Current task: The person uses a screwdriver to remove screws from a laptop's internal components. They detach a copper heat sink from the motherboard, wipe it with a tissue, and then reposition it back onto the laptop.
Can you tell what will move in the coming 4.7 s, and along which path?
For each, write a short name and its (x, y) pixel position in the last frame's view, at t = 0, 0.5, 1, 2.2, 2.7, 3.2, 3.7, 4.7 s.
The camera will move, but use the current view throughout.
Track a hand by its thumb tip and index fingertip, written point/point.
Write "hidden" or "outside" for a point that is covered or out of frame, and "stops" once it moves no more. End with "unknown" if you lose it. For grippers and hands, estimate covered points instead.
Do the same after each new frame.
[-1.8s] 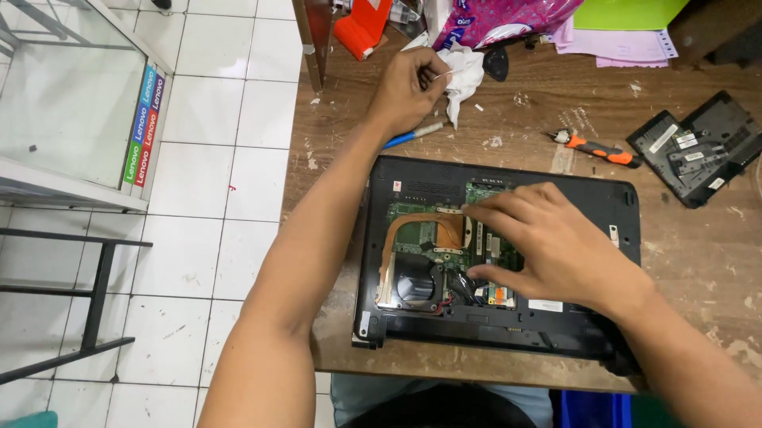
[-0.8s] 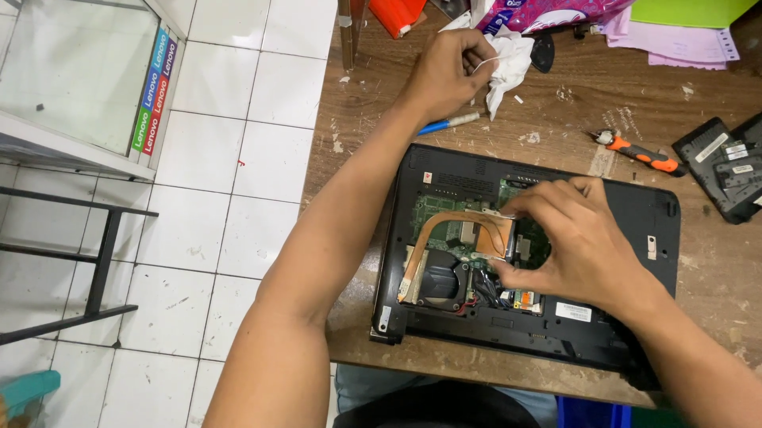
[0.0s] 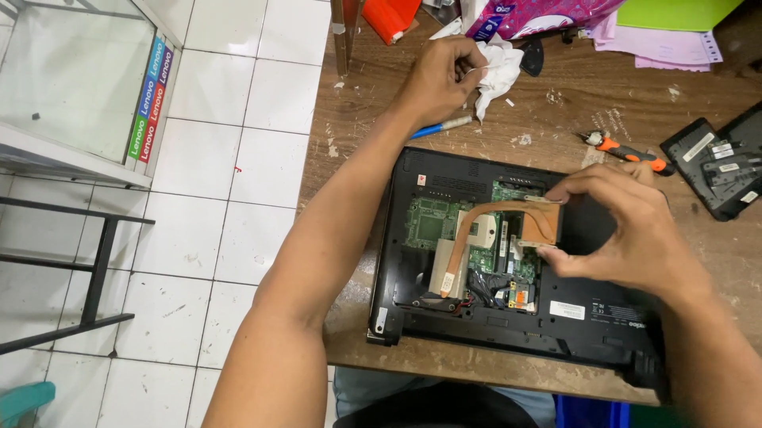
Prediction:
copper heat sink with pipe and fins: (492, 212) (577, 216) (569, 225) (604, 237) outside outside outside (759, 310)
right hand: (540, 249)/(553, 202) (631, 250)/(637, 198) (624, 262)/(618, 216) (641, 278)/(627, 223) outside/(695, 258) outside/(752, 289) outside/(759, 296) (703, 376)/(707, 285)

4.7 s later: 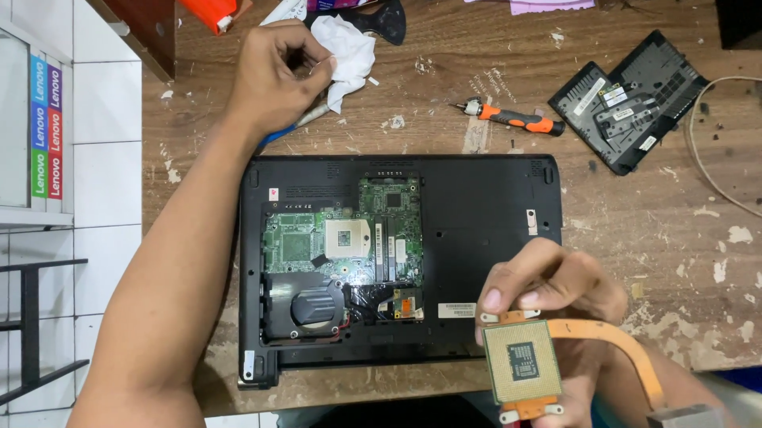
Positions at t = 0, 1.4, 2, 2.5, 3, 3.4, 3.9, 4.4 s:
copper heat sink with pipe and fins: (586, 331) (585, 316) (561, 321) (562, 252) (500, 250) (466, 273) (469, 288) (477, 283)
left hand: (331, 62)/(327, 69) (321, 58)/(338, 51) (313, 37)/(325, 19) (432, 220)/(433, 140) (372, 204)/(457, 242) (395, 216)/(444, 262) (389, 244)/(459, 259) (427, 296)/(462, 251)
right hand: (530, 421)/(533, 305) (539, 392)/(529, 288) (488, 373)/(517, 290) (483, 284)/(528, 213) (439, 293)/(459, 223) (431, 307)/(443, 242) (450, 304)/(470, 272) (461, 302)/(481, 261)

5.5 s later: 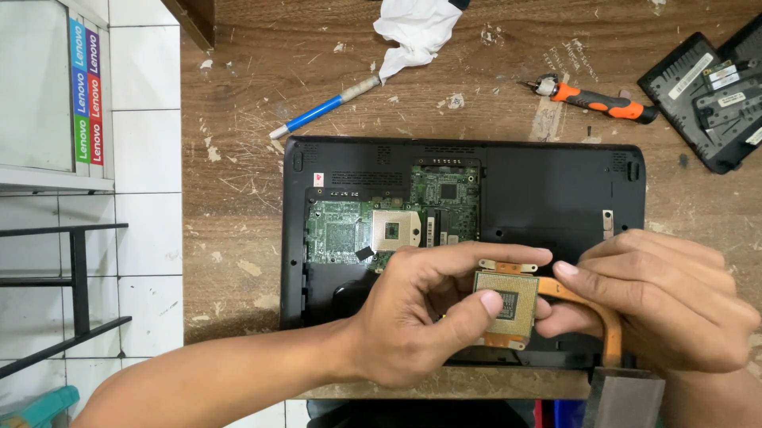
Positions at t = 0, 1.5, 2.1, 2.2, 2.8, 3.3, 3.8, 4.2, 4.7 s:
copper heat sink with pipe and fins: (562, 294) (560, 311) (605, 271) (617, 263) (635, 238) (626, 238) (620, 237) (611, 249) (595, 263)
left hand: (500, 296)/(543, 256) (486, 340)/(551, 281) (451, 242)/(478, 185) (433, 191)/(436, 149) (406, 230)/(430, 164) (398, 215)/(432, 168) (373, 229)/(435, 178) (479, 302)/(490, 170) (528, 321)/(532, 245)
right hand: (532, 312)/(563, 266) (537, 327)/(559, 284) (659, 311)/(625, 247) (683, 285)/(667, 247) (702, 247)/(667, 221) (684, 241)/(649, 223) (681, 239)/(658, 215) (627, 231)/(626, 232) (579, 257)/(572, 249)

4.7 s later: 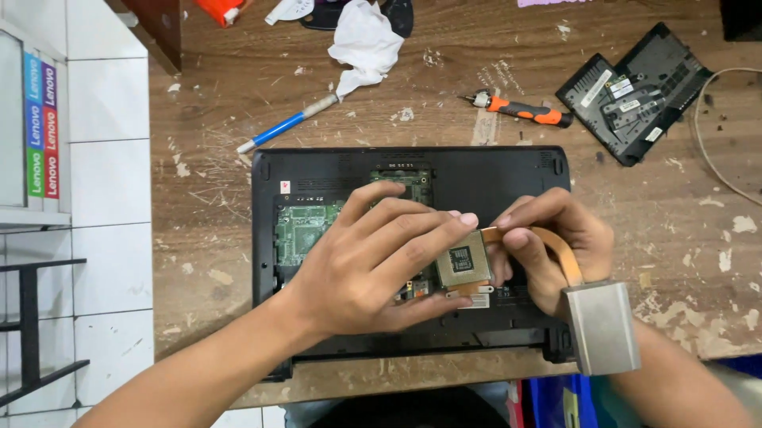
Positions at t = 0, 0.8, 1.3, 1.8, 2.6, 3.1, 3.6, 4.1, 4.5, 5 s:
copper heat sink with pipe and fins: (524, 235) (521, 266) (516, 272) (509, 277) (519, 303) (516, 302) (511, 306) (533, 270) (517, 259) (488, 263)
left hand: (475, 291)/(469, 221) (469, 326)/(464, 263) (469, 329)/(478, 270) (465, 331)/(472, 278) (471, 317)/(464, 264) (454, 284)/(457, 259) (448, 282)/(455, 264) (451, 283)/(452, 223) (452, 309)/(457, 200) (445, 302)/(434, 208)
right hand: (513, 234)/(509, 229) (499, 275)/(509, 243) (499, 276)/(506, 250) (484, 273)/(497, 250) (474, 277)/(478, 270) (474, 298)/(476, 274) (471, 287)/(478, 273) (477, 269)/(482, 270) (488, 267)/(482, 270) (502, 274)/(464, 249)

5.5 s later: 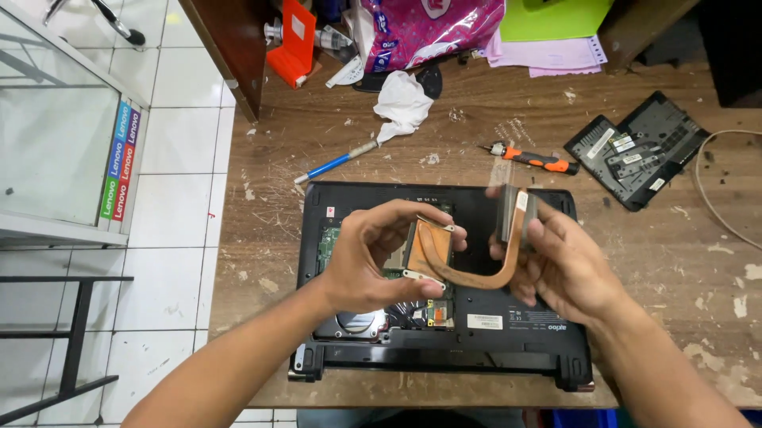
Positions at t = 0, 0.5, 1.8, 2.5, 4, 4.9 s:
copper heat sink with pipe and fins: (476, 276) (446, 252) (426, 270) (434, 275) (427, 310) (451, 304)
white tissue sheet: hidden hidden outside (448, 195) (538, 248) (512, 241)
left hand: (440, 297)/(450, 224) (358, 170)/(453, 164) (392, 163)/(467, 225) (398, 172)/(467, 219) (383, 295)/(475, 311) (470, 422)/(474, 325)
right hand: (529, 224)/(491, 198) (510, 240)/(513, 210) outside (454, 242)/(452, 239) (521, 254)/(522, 240) (531, 230)/(533, 211)

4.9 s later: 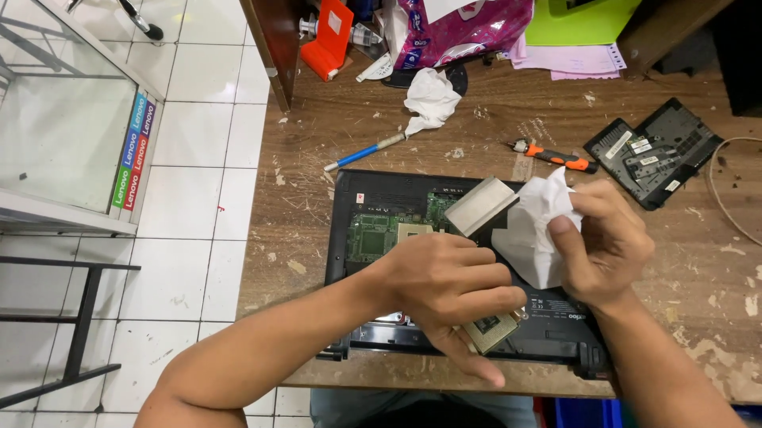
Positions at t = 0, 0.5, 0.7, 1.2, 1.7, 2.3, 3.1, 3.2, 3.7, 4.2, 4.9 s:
copper heat sink with pipe and fins: (486, 279) (481, 269) (479, 264) (451, 242) (448, 236) (438, 225) (438, 225) (438, 224) (453, 245) (447, 236) (442, 171)
white tissue sheet: (538, 228) (537, 249) (531, 251) (528, 261) (533, 268) (534, 220) (534, 215) (525, 217) (537, 206) (529, 209) (486, 198)
left hand: (505, 388)/(508, 299) (514, 377)/(512, 288) (469, 325)/(499, 268) (429, 163)/(485, 206) (415, 148)/(474, 203) (392, 155)/(461, 188) (395, 150)/(462, 186) (391, 148)/(457, 184) (420, 152)/(480, 206) (417, 146)/(474, 198) (409, 117)/(463, 175)
right hand: (558, 217)/(559, 200) (553, 235)/(536, 237) (547, 240)/(549, 228) (535, 246)/(549, 246) (530, 244)/(537, 244) (482, 253)/(473, 259) (484, 255)/(479, 262) (496, 247)/(489, 253) (525, 214)/(516, 225) (530, 216)/(523, 212) (459, 265)/(426, 243)

